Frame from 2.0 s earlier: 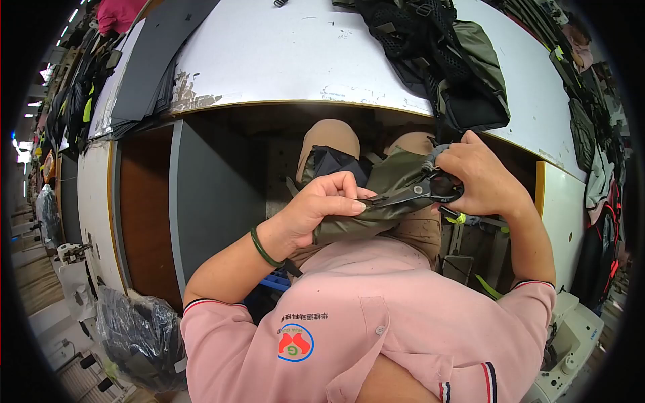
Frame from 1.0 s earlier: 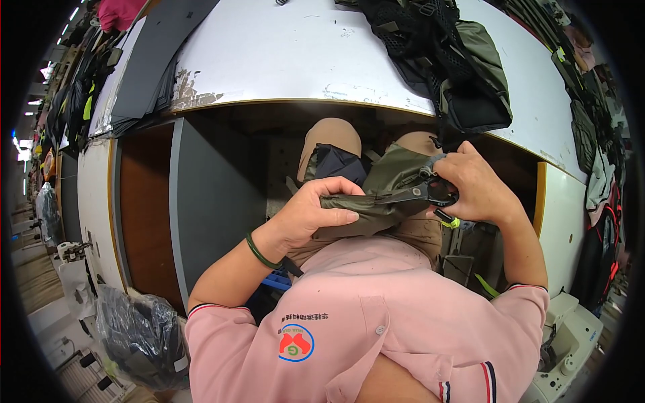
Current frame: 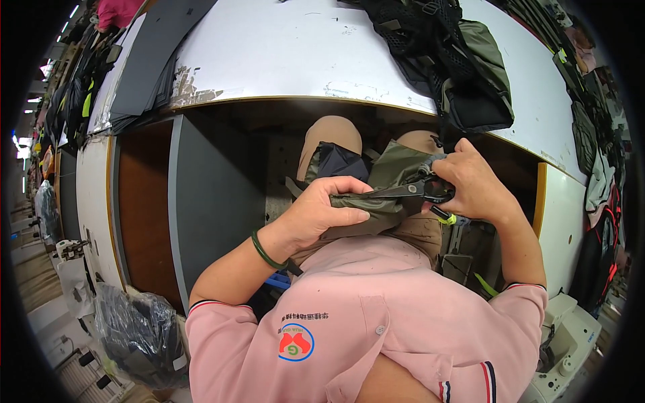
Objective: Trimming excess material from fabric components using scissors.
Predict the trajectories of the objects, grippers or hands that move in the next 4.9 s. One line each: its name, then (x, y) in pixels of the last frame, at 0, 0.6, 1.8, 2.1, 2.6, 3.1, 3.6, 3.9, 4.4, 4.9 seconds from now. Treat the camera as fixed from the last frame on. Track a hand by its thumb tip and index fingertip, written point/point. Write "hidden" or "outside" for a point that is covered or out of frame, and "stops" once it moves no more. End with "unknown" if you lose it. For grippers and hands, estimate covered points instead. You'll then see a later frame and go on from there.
black-handled scissors: (415, 188) (412, 194) (419, 179) (435, 177) (432, 176) (434, 175) (432, 177) (434, 172) (426, 171) (418, 178)
left hand: (365, 219)/(373, 197) (374, 220)/(379, 198) (371, 216)/(381, 196) (363, 204)/(376, 185) (361, 206)/(377, 187) (361, 206)/(378, 186) (364, 206)/(380, 187) (363, 207)/(380, 188) (365, 208)/(358, 193) (371, 222)/(370, 204)
right hand: (428, 212)/(448, 187) (426, 221)/(448, 196) (426, 206)/(448, 184) (448, 179)/(466, 165) (450, 168)/(468, 163) (451, 167)/(469, 162) (448, 170)/(464, 163) (449, 168)/(466, 160) (408, 200)/(417, 185) (441, 175)/(450, 159)

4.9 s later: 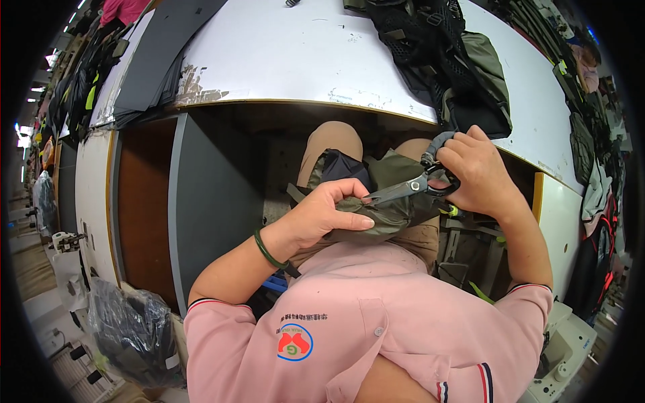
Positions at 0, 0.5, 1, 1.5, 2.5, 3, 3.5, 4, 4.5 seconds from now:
black-handled scissors: (418, 184) (421, 186) (423, 186) (415, 182) (432, 181) (429, 180) (423, 188) (417, 198) (419, 202)
olive and dark navy fabric piece: (377, 201) (381, 200) (384, 201) (377, 199) (387, 195) (389, 195) (377, 193) stops
left hand: (372, 225)/(371, 208) (378, 230)/(377, 213) (378, 229)/(377, 212) (386, 209)/(377, 193) (382, 195)/(377, 179) (382, 199)/(376, 183) (346, 215)/(339, 219) (344, 215)/(338, 218) (339, 224)/(345, 228)
right hand: (440, 182)/(450, 167) (449, 176)/(457, 165) (452, 166)/(462, 160) (411, 193)/(420, 182) (449, 180)/(462, 175) (452, 181)/(462, 178) (411, 210)/(415, 191) (409, 220)/(409, 203) (436, 206)/(446, 193)

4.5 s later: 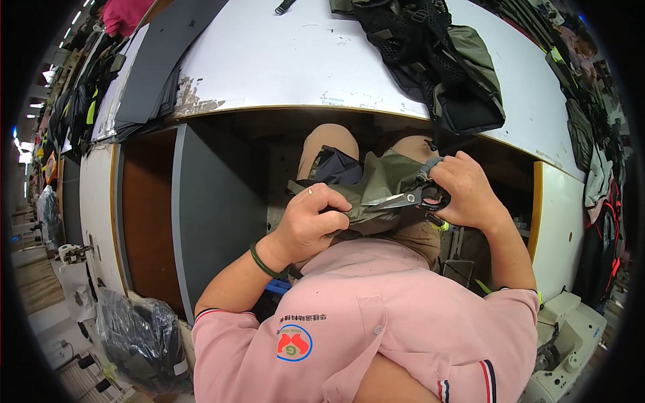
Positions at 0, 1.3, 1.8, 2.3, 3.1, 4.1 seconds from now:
black-handled scissors: (414, 197) (425, 186) (464, 123) (502, 69) (583, 213) (386, 103)
olive and dark navy fabric piece: (367, 193) (367, 192) (321, 224) hidden hidden hidden
olive fabric piece with black mesh straps: (472, 79) (472, 79) (472, 79) (469, 70) (572, 150) (315, 175)
left hand: (336, 224)/(340, 226) (339, 222)/(341, 224) (238, 233)/(225, 228) (224, 303)/(229, 294) (409, 94)/(450, 117) (280, 218)/(281, 198)
right hand: (432, 200)/(441, 186) (428, 200)/(443, 184) (446, 131)/(462, 126) (487, 85)/(499, 87) (524, 179)/(544, 172) (367, 120)/(378, 113)

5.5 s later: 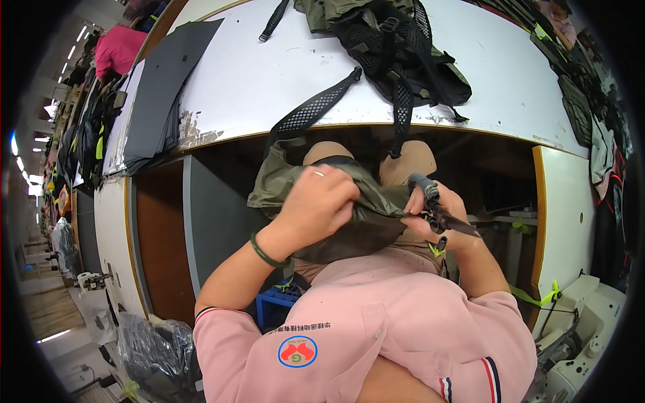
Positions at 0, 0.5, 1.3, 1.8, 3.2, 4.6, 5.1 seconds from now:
black-handled scissors: (435, 212) (448, 203) (441, 213) (437, 215) (416, 180) (430, 187) (431, 187)
left hand: (345, 205)/(352, 201) (340, 216)/(348, 212) (364, 233)/(372, 231) (367, 234)/(374, 231) (372, 222)/(381, 207) unknown
right hand: (405, 222)/(415, 209) (415, 226)/(423, 199) (456, 221)/(473, 198) (461, 217)/(471, 199) (407, 199)/(417, 189) (453, 180)/(466, 177) unknown

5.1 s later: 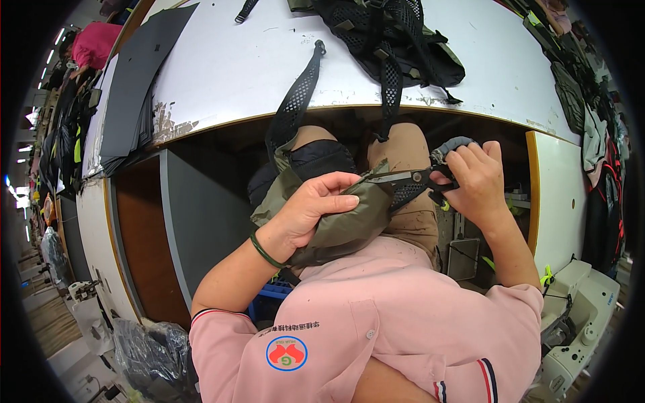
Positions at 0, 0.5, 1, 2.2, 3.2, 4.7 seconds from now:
black-handled scissors: (425, 175) (426, 175) (417, 180) (431, 192) (420, 211) (415, 208)

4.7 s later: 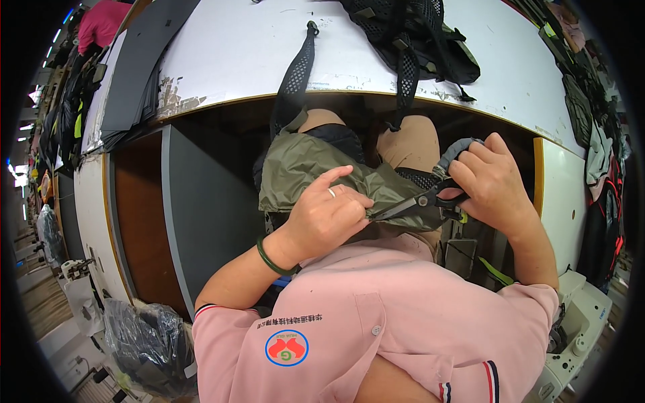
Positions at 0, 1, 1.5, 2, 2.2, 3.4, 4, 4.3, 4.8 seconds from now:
black-handled scissors: (425, 199) (429, 192) (435, 188) (427, 184) (427, 186) (431, 190) (428, 194) (426, 191) (431, 182)
left hand: (363, 218)/(353, 221) (373, 221)/(378, 210) stops
right hand: (452, 195)/(464, 180) (425, 208)/(434, 197) (462, 186)/(473, 170) (453, 177)/(462, 161) (453, 175)/(462, 163) (454, 193)/(463, 181) (451, 193)/(460, 184) (453, 195)/(461, 185) (447, 194)/(462, 180)

